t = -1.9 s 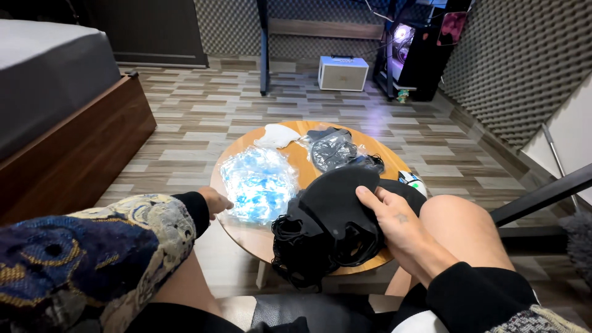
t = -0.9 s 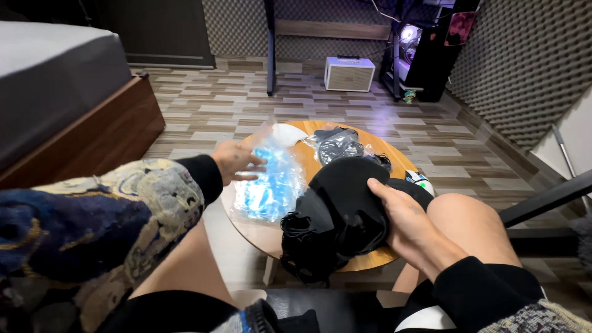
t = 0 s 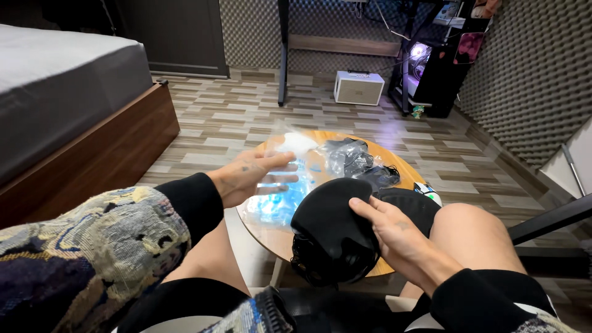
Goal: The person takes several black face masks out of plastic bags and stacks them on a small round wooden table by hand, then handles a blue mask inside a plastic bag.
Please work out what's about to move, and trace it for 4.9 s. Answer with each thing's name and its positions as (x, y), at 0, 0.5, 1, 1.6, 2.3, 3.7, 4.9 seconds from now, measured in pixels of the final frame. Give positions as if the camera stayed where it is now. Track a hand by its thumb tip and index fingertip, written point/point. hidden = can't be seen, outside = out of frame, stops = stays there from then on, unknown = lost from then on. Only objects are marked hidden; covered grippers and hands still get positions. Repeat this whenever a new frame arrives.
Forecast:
bundle of black face masks: (333, 215) (381, 154) (353, 171) (334, 197) (353, 176) (326, 157) (340, 173)
clear plastic bag: (282, 176) (316, 187) (322, 197) (331, 200) (349, 173) (324, 154) (343, 161)
left hand: (295, 154)/(295, 160) (317, 167)/(307, 168) (333, 182)/(329, 178) (344, 183)/(341, 177) (333, 163)/(326, 158) (317, 142)/(309, 147) (327, 143)/(326, 148)
right hand: (344, 200)/(347, 194) (393, 142)/(393, 135) (353, 159)/(347, 158) (353, 186)/(342, 182) (368, 176)/(372, 178) (413, 172)/(392, 186) (379, 185)/(354, 191)

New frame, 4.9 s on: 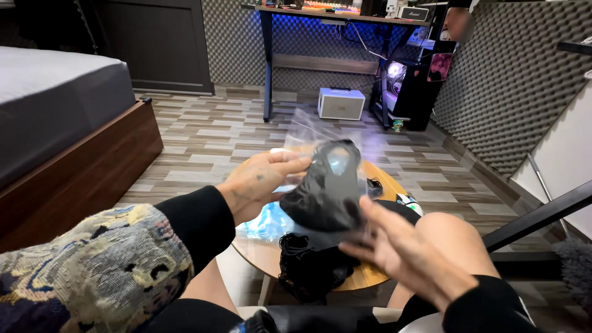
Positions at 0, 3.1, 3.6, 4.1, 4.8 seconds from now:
left hand: (312, 159)/(311, 164) (202, 160)/(198, 185) (205, 169)/(208, 189) (204, 162)/(209, 193) (206, 167)/(204, 195)

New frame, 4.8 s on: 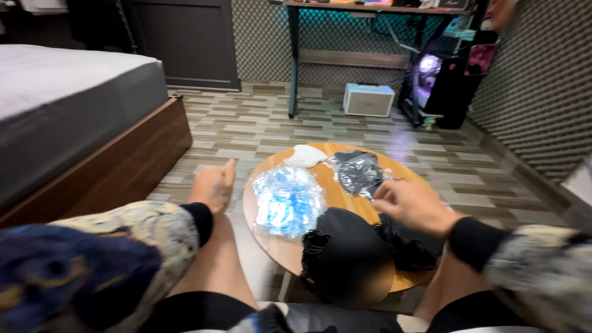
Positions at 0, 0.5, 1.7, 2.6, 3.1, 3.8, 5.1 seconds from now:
black face mask: (344, 231) (344, 231) (354, 215) (319, 192) (316, 196) (319, 186) (333, 190)
black face mask: hidden hidden hidden (351, 235) (351, 235) (384, 206) (343, 195)
left hand: (234, 163)/(231, 190) (242, 168)/(232, 199) (369, 196)/(348, 191) (320, 187)/(321, 190) (319, 193)/(317, 199) (321, 188)/(318, 190) (337, 169)/(340, 178)
right hand: (372, 204)/(376, 200) (348, 244)/(364, 221) (377, 202)/(367, 195) (360, 217)/(367, 212) (357, 247)/(375, 222) (404, 195)/(404, 189) (343, 174)/(348, 167)

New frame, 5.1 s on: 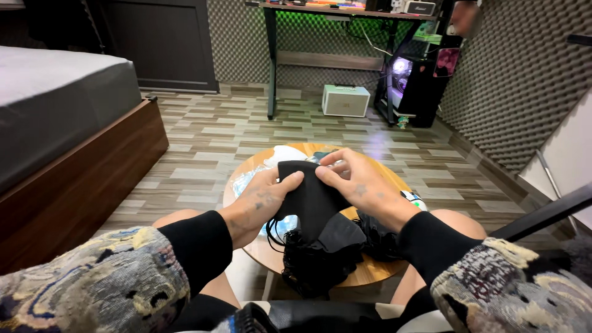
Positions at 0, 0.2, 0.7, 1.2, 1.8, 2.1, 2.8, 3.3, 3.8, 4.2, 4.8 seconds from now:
black face mask: (305, 190) (310, 193) (316, 195) (309, 188) (293, 180) (292, 183) (290, 180) (310, 189) (321, 194) (318, 195) (305, 175)
black face mask: (314, 194) (314, 197) (316, 195) (309, 188) (293, 180) (292, 183) hidden hidden hidden hidden hidden
black face mask: hidden hidden hidden (330, 228) (330, 228) (332, 227) (321, 207) (317, 183) (319, 183) (313, 184) (300, 161)
left hand: (308, 169)/(312, 178) (314, 170)/(316, 179) (299, 158)/(308, 161) (307, 175)/(307, 191) (280, 174)/(283, 181) (284, 169)/(283, 181) (300, 173)/(299, 192) (309, 154)/(312, 189) (309, 154)/(306, 165) (305, 146)/(310, 168) (294, 172)/(300, 183)
right hand: (315, 174)/(320, 167) (319, 178)/(320, 181) (322, 175)/(313, 185) (337, 166)/(329, 174) (343, 244)/(346, 222) (352, 229)/(353, 218) (331, 194)/(329, 189) (331, 179)/(336, 180) (340, 174)/(333, 186) (337, 178)/(328, 190) (397, 181)/(413, 184)

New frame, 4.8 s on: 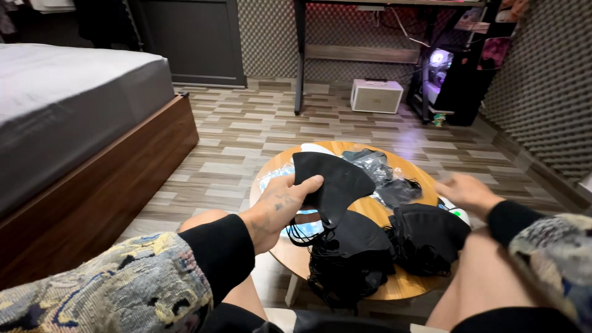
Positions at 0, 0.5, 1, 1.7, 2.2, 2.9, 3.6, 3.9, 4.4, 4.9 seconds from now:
black face mask: (333, 182) (328, 182) (320, 185) (320, 191) (317, 187) (320, 193) (341, 194) (354, 195) (352, 196) (343, 217)
black face mask: (333, 182) (321, 166) (314, 168) (307, 186) hidden hidden hidden hidden hidden hidden
black face mask: (359, 235) (359, 235) (359, 235) (359, 235) (357, 219) (329, 208) (342, 203) (351, 200) (349, 202) (340, 221)
left hand: (321, 179)/(327, 190) (317, 179)/(325, 191) (309, 180)/(316, 192) (309, 190)/(314, 202) (311, 189)/(320, 196) (327, 199)/(328, 208) (330, 173)/(339, 192) (327, 153)/(333, 154) (328, 153)/(334, 155) (343, 203)/(341, 213)
right hand: (434, 187)/(453, 191) (435, 201)/(436, 214) (429, 187)/(435, 186) (350, 242)/(363, 216) (378, 201)/(377, 202) (342, 194)/(350, 193) (357, 172)/(352, 186) (367, 179)/(360, 191) (363, 177)/(353, 189) (350, 189)/(346, 201)

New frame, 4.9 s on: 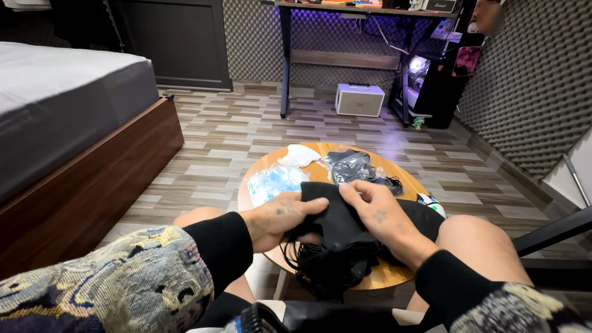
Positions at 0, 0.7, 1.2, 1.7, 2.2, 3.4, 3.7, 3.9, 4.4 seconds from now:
black face mask: (333, 213) (311, 190) (309, 190) (310, 189) (310, 187) (323, 196) (326, 194) (331, 196) (335, 196)
black face mask: (333, 213) (309, 189) (307, 189) (309, 188) (311, 187) hidden hidden hidden hidden
black face mask: hidden (342, 226) (348, 221) (350, 225) (384, 186) (329, 200) (329, 197) (331, 196) (335, 196)
left hand: (333, 199)/(331, 209) (302, 179)/(304, 190) (302, 177)/(304, 189) (303, 178)/(304, 189) (303, 176)/(304, 185) (309, 157)/(326, 189) (323, 175)/(328, 190) (321, 158)/(318, 177) (312, 155)/(317, 157)
right hand: (340, 186)/(336, 197) (341, 236)/(351, 222) (350, 231)/(361, 207) (362, 208)/(361, 203) (399, 175)/(396, 167) (337, 180)/(345, 178) (341, 171)/(338, 178) (344, 174)/(340, 183) (340, 177)/(332, 187)

